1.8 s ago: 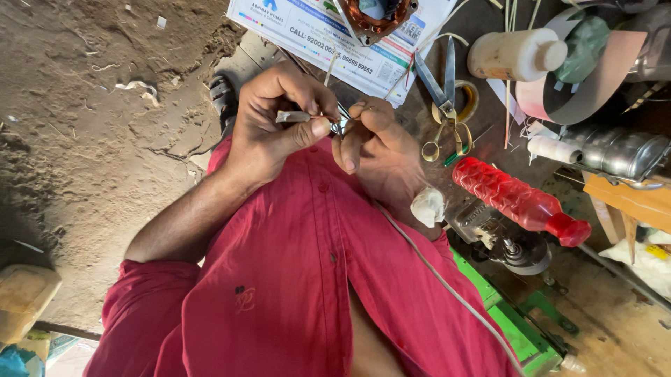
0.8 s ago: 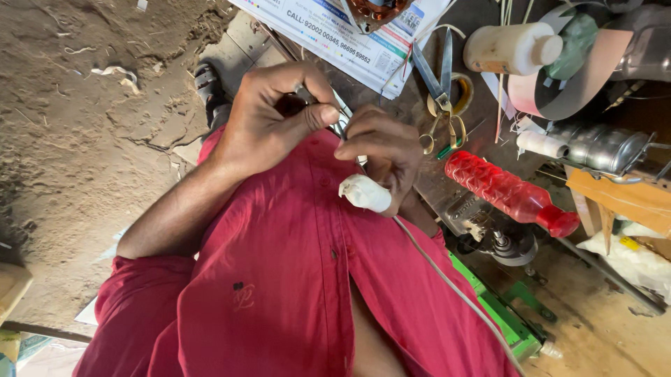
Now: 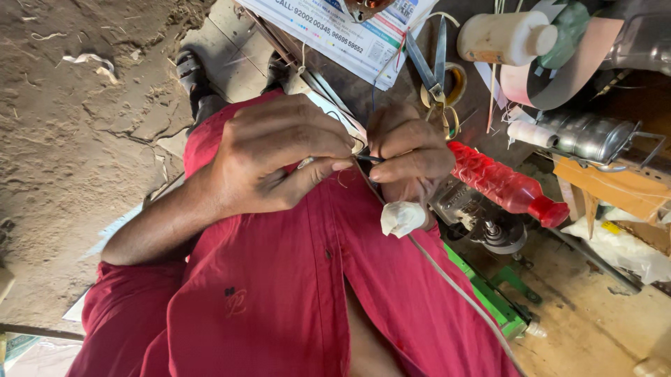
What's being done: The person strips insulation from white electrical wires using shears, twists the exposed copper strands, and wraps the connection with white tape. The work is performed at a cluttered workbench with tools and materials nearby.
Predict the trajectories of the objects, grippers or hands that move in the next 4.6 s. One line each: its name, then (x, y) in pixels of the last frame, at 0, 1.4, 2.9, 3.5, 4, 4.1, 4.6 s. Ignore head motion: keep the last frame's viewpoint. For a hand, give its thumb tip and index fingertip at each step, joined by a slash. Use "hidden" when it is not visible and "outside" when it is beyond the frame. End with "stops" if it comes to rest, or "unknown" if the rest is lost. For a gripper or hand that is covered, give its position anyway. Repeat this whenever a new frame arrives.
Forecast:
large shears with brass handles: (436, 92) (489, 97) (427, 96) (428, 100) (361, 108) (363, 104) (360, 110)
white electrical wire: (356, 157) (337, 98) (337, 102) (342, 117) (349, 89) hidden hidden
small flat metal blade: (306, 162) (286, 94) (307, 77) (309, 86) (301, 81) stops
left hand: (343, 165)/(343, 154) (325, 100)/(322, 95) (335, 90)/(331, 81) (337, 99)/(339, 86) (339, 87)/(343, 74) (340, 89)/(345, 77) (331, 90)/(343, 82)
right hand: (381, 187)/(374, 175) (448, 122)/(472, 105) (403, 123)/(399, 113) (403, 122)/(398, 121) (334, 166)/(352, 135) (329, 164)/(353, 126) (329, 153)/(348, 124)

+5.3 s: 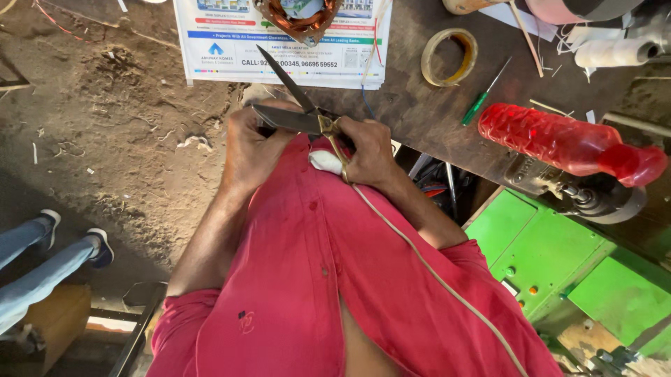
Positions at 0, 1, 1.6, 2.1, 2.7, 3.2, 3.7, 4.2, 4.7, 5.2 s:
large shears with brass handles: (320, 123) (318, 125) (327, 127) (322, 120) (355, 108) (332, 135) (335, 132) (334, 132) (331, 125) (345, 134)
small flat metal blade: hidden (264, 129) (270, 123) (274, 118) (267, 130) hidden hidden hidden hidden (274, 126)
left hand: (297, 125)/(301, 114) (288, 128)/(298, 117) (302, 127)/(315, 120) (302, 118)/(306, 115) (298, 134)/(299, 124) (301, 135)/(304, 127) (307, 134)/(313, 122) (305, 132)/(316, 122) (318, 132)/(321, 122) (301, 127)/(297, 124)
right hand: (310, 164)/(339, 139) (314, 170)/(337, 144) (319, 167)/(341, 146) (319, 161)/(330, 144) (343, 167)/(354, 140) (329, 183)/(355, 150) (332, 189)/(350, 147) (328, 189)/(345, 145) (319, 161)/(339, 150) (345, 190)/(355, 151)

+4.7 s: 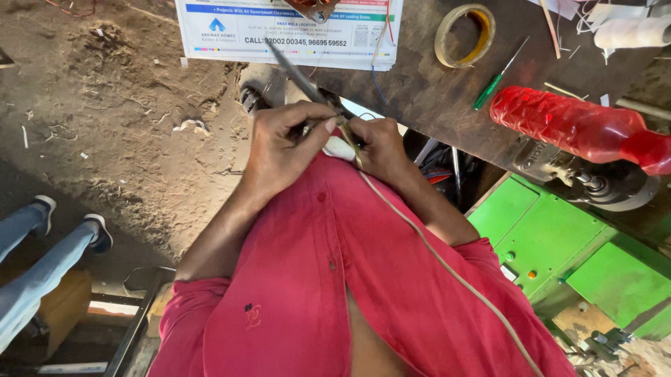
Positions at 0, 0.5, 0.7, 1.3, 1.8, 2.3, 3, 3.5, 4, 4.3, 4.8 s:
large shears with brass handles: (338, 115) (353, 124) (348, 132) (347, 129) (345, 124) (384, 107) (360, 119) (344, 139) (343, 135) (356, 124) (343, 128)
left hand: (326, 124)/(329, 114) (308, 119)/(304, 116) (308, 126)/(310, 118) (317, 136)/(322, 129) (315, 131)/(321, 130) (313, 120)/(319, 121) (309, 125)/(303, 119) (310, 127)/(307, 120) (326, 136)/(317, 125) (310, 122)/(304, 113) (318, 126)/(320, 115)
right hand: (326, 153)/(346, 141) (352, 182)/(362, 142) (342, 186)/(360, 143) (339, 165)/(366, 142) (346, 139)/(367, 135) (371, 149)/(377, 134) (358, 176)/(365, 143) (349, 200)/(360, 153) (342, 191)/(357, 144) (379, 186)/(359, 159) (344, 195)/(362, 145)

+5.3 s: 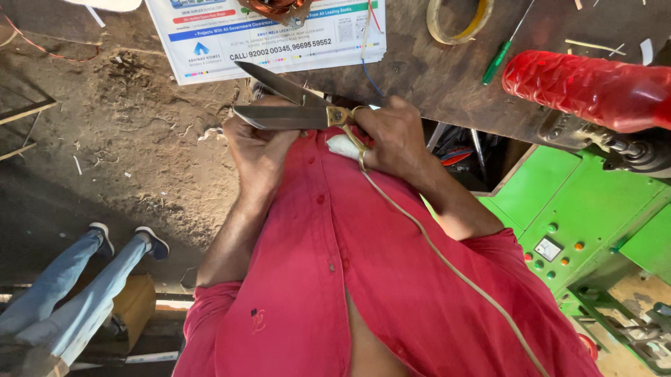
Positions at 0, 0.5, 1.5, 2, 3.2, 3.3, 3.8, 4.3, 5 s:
large shears with brass handles: (330, 115) (364, 67) outside outside (442, 34) (442, 34) hidden hidden hidden
white electrical wire: (301, 117) (307, 115) (270, 178) (244, 189) hidden hidden (303, 94) (303, 75) hidden
small flat metal blade: (269, 123) (276, 123) (194, 156) (150, 172) hidden hidden hidden hidden hidden
left hand: (293, 125)/(294, 112) (298, 125)/(300, 121) (207, 163)/(213, 159) (160, 184)/(172, 179) (194, 155)/(192, 150) (216, 123)/(220, 116) (297, 76)/(310, 73) (302, 66)/(310, 65) (298, 68)/(315, 68)
right hand: (334, 148)/(358, 128) (359, 103)/(375, 98) (455, 59)/(463, 38) (456, 35)/(454, 18) (294, 85)/(288, 73) (294, 99)/(286, 90) (307, 112)/(305, 103) (323, 115)/(321, 111) (321, 108)/(319, 111)

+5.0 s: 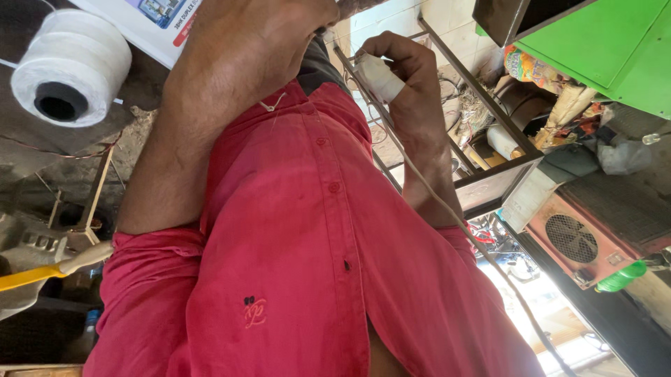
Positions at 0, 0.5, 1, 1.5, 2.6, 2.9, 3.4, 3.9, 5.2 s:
white electrical wire: hidden hidden hidden (323, 43) (314, 44) (317, 47) (357, 90) (308, 67) (321, 49)
left hand: (307, 17)/(333, 3) (309, 20)/(331, 15) (309, 25)/(324, 23) (320, 27)/(326, 20) (326, 27)/(329, 24) (325, 26)/(329, 26) (342, 115)/(352, 109) (296, 94)/(293, 76) (310, 47)/(309, 33)
right hand: (365, 63)/(361, 65) (347, 57)/(363, 34) (331, 48)/(342, 38) (329, 38)/(337, 32) (365, 76)/(368, 67) (411, 104)/(412, 98) (364, 61)/(348, 42) (342, 68)/(335, 59) (332, 73)/(331, 57)

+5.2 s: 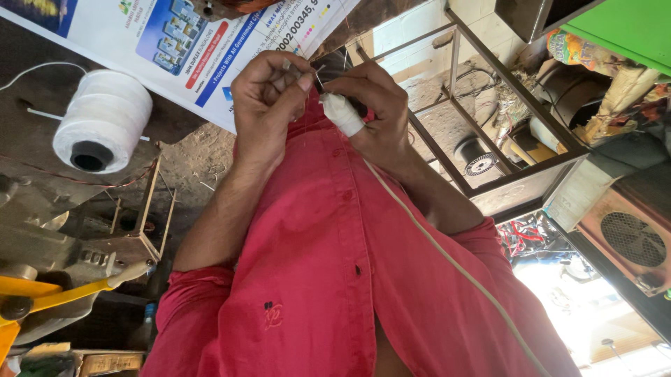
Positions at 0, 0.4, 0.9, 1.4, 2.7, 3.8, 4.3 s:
left hand: (307, 79)/(305, 67) (307, 79)/(303, 71) (306, 82)/(303, 80) (307, 84)/(307, 78) (307, 81)/(304, 81) (312, 79)/(306, 67) (312, 79)/(309, 70)
right hand: (327, 101)/(327, 86) (332, 110)/(332, 92) (332, 92)/(328, 87) (336, 103)/(322, 88) (330, 116)/(322, 88) (325, 98)/(325, 86) (329, 102)/(323, 85)

